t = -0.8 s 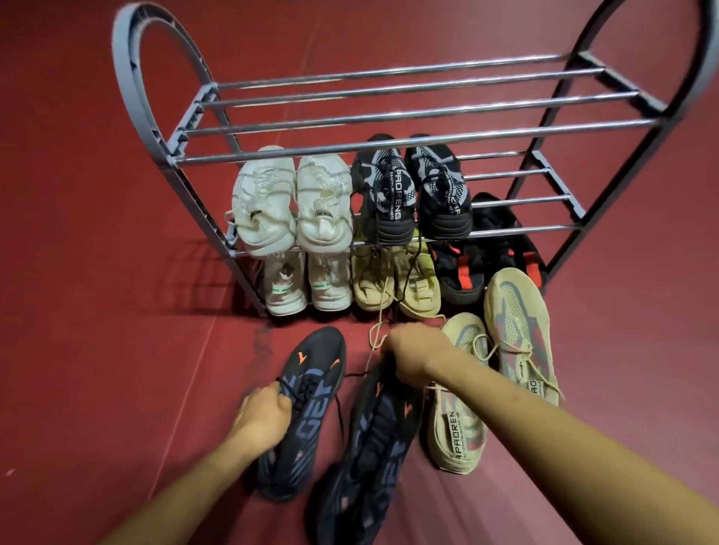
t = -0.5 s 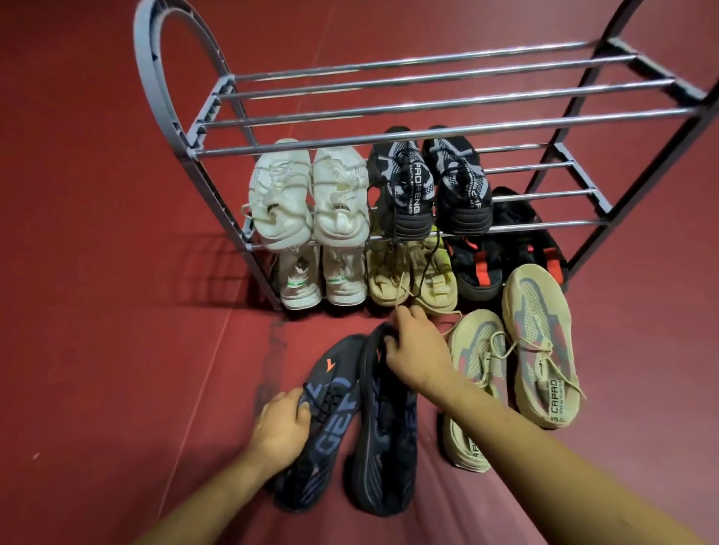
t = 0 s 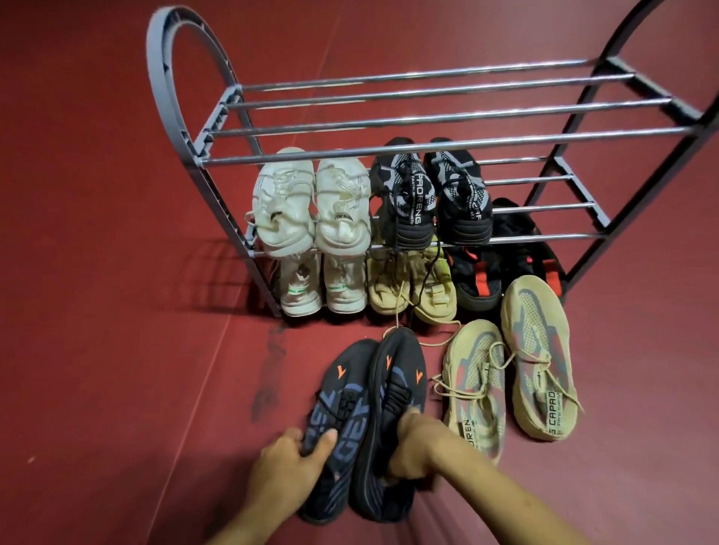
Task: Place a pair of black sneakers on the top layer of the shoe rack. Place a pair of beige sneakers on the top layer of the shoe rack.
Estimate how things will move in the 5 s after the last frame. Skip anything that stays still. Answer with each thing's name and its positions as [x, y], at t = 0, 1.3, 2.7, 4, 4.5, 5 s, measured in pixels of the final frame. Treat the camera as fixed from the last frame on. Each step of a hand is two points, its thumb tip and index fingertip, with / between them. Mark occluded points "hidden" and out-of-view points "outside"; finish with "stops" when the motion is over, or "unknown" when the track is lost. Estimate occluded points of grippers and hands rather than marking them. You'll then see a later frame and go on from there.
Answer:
black sneaker with orange logo: [339, 427] [300, 98] [257, 106] stops
black sneaker with orange logo: [391, 418] [374, 49] [353, 56] stops
beige sneaker with pink and gray trim: [474, 388] [474, 388] [473, 397] [386, 428] [414, 447] [506, 205]
beige sneaker with pink and gray trim: [539, 355] [539, 355] [536, 355] [445, 429] [484, 439] [624, 190]
left hand: [334, 433]/[312, 449] [283, 100]/[276, 95] [454, 407]/[449, 385] [406, 476]/[374, 438] [418, 488]/[396, 494] [500, 233]/[440, 270]
right hand: [385, 474]/[412, 449] [393, 50]/[427, 75] [558, 385]/[555, 373] [437, 472]/[459, 445] [506, 483]/[515, 479] [689, 202]/[660, 184]

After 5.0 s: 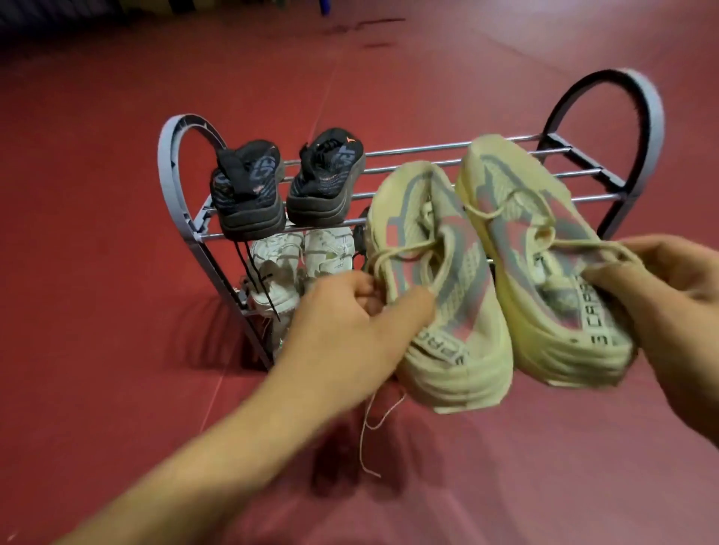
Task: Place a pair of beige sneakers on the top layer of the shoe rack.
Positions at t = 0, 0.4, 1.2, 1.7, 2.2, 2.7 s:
beige sneaker with pink and gray trim: [436, 281] [411, 148] [401, 177] [380, 166] [377, 165] [368, 171]
beige sneaker with pink and gray trim: [541, 258] [473, 171] [466, 168] [434, 165] stops
left hand: [437, 301]/[396, 331] [415, 128]/[398, 153] [433, 241]/[412, 193] [405, 210]/[375, 182] [382, 205]/[365, 175] [362, 217]/[364, 205]
right hand: [588, 269]/[570, 252] [470, 140]/[487, 160] [459, 217]/[472, 177] [434, 213]/[436, 181] [432, 210]/[433, 167] [440, 216]/[439, 180]

